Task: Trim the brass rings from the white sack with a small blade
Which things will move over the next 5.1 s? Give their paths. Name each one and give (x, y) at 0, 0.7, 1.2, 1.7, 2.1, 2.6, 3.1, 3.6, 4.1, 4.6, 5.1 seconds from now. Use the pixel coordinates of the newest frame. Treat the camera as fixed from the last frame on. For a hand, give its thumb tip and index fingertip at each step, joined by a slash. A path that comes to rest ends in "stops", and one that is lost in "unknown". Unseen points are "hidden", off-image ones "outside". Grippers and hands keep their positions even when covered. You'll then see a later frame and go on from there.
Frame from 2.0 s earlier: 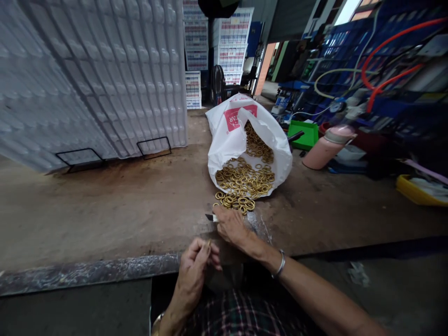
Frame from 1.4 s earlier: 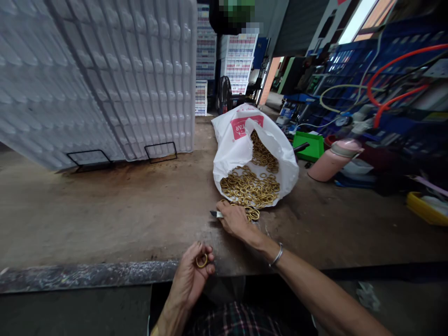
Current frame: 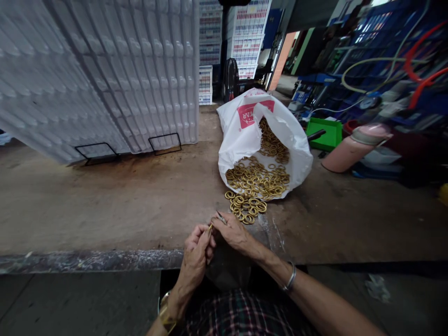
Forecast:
small blade with white handle: (221, 219) (216, 230) (221, 208) (222, 199) (213, 214) (218, 216) (218, 218) (221, 216) (213, 227) (217, 217) (214, 219)
brass ring: (210, 229) (211, 226) (216, 234) (204, 247) hidden hidden hidden hidden hidden hidden hidden
brass ring: (229, 195) (229, 195) (229, 195) (222, 204) (216, 212) (208, 224) (208, 226) (209, 224) (209, 223) (204, 223) (202, 224)
left hand: (209, 228)/(211, 238) (211, 228)/(211, 237) (214, 235)/(219, 247) (204, 234)/(208, 236) (203, 229)/(203, 235) (204, 224)/(201, 219) (208, 225)/(209, 228) (208, 222)/(208, 228) (207, 222)/(207, 226) (201, 224)/(202, 228) (201, 224)/(199, 226)
right hand: (213, 219)/(213, 229) (220, 232)/(214, 231) (230, 212)/(224, 208) (229, 197)/(227, 196) (222, 211)/(218, 210) (214, 219)/(207, 218) (209, 216)/(210, 222) (214, 215)/(214, 225) (217, 231)/(211, 228) (210, 218)/(209, 227) (203, 220)/(207, 225)

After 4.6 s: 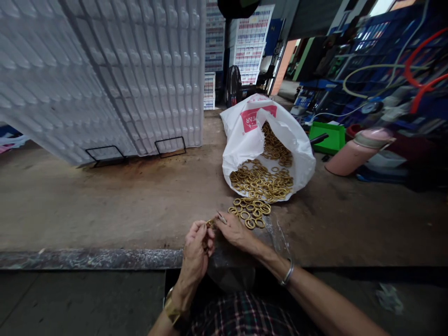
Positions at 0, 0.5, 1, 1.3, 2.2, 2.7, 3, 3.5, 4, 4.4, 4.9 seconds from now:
small blade with white handle: (221, 217) (219, 219) (220, 223) (222, 216) (220, 218) (213, 231) (212, 230) (234, 208) (236, 207) (237, 208) (244, 206)
brass ring: (209, 223) (208, 223) (210, 225) (209, 225) (210, 230) (208, 226) (208, 226) (208, 234) hidden hidden hidden
left hand: (207, 223)/(208, 228) (207, 224)/(204, 226) (208, 223)/(208, 230) (209, 224)/(209, 231) (209, 227)/(208, 232) (206, 225)/(207, 229) (206, 226)/(207, 231) (205, 227)/(208, 233) (209, 224)/(208, 230) (225, 211)/(222, 213) (230, 207)/(228, 214)
right hand: (215, 219)/(214, 227) (209, 220)/(212, 225) (213, 224)/(210, 227) (211, 218)/(216, 232) (213, 219)/(213, 227) (219, 232)/(210, 231) (219, 230)/(214, 228) (237, 211)/(236, 207) (235, 210)/(234, 207) (240, 212)/(232, 208) (236, 206)/(232, 209)

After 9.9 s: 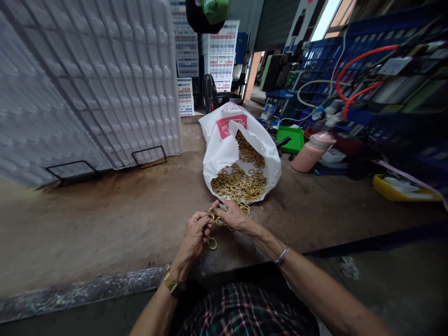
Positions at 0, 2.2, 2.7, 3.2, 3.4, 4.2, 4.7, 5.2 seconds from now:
small blade with white handle: (223, 205) (218, 206) (212, 206) (213, 205) (213, 204) (212, 206) (208, 216) (215, 208)
brass ring: (211, 217) (208, 209) (202, 215) stops
left hand: (212, 215)/(208, 219) (200, 211)/(198, 212) (200, 211)/(201, 216) (201, 213)/(200, 214) (204, 214)/(204, 218) (203, 216)/(205, 220) (201, 216)/(200, 220) (201, 219)/(201, 225)
right hand: (213, 209)/(214, 212) (208, 205)/(212, 212) (201, 208)/(207, 218) (202, 211)/(203, 214) (204, 210)/(205, 213) (203, 208)/(206, 216) (212, 219)/(206, 220) (220, 215)/(215, 213)

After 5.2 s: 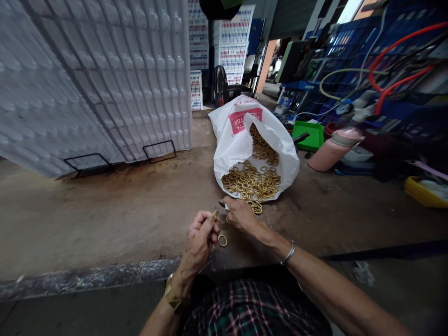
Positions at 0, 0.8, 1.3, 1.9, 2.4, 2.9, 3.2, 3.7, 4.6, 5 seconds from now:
small blade with white handle: (225, 205) (225, 237) (226, 219) (228, 214) (225, 216) (225, 215) (221, 224) (222, 217) (228, 207) (219, 220)
small bunch of brass rings: hidden (196, 232) (214, 240) (215, 237) (214, 237) (212, 241) (213, 239) (213, 246) (204, 239) (203, 233)
brass ring: (223, 240) (219, 229) (217, 222) (218, 220) (215, 222) (215, 223) (215, 223) (215, 229) hidden hidden
brass ring: hidden hidden hidden hidden hidden hidden hidden hidden (231, 218) (210, 223)
left hand: (213, 216)/(212, 222) (198, 218)/(197, 221) (218, 225)/(218, 228) (219, 222)/(220, 226) (215, 221)/(217, 227) (215, 224)/(216, 228) (214, 222)/(214, 228) (215, 227)/(216, 235) (205, 221)/(208, 227) (206, 219)/(206, 220)
right hand: (230, 212)/(225, 210) (226, 239)/(222, 235) (219, 219)/(216, 221) (219, 216)/(221, 225) (218, 219)/(217, 224) (218, 217)/(216, 222) (224, 228)/(218, 228) (229, 223)/(224, 222) (231, 211)/(226, 209) (213, 221)/(216, 227)

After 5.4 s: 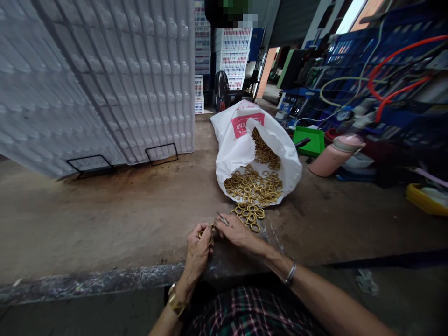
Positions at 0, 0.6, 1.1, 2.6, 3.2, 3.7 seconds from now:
small bunch of brass rings: (202, 235) (212, 244) stops
left hand: (212, 225)/(213, 231) (217, 227)/(217, 232) (215, 229)/(216, 234) (216, 229)/(217, 237) (220, 230)/(218, 239) (213, 228)/(214, 236)

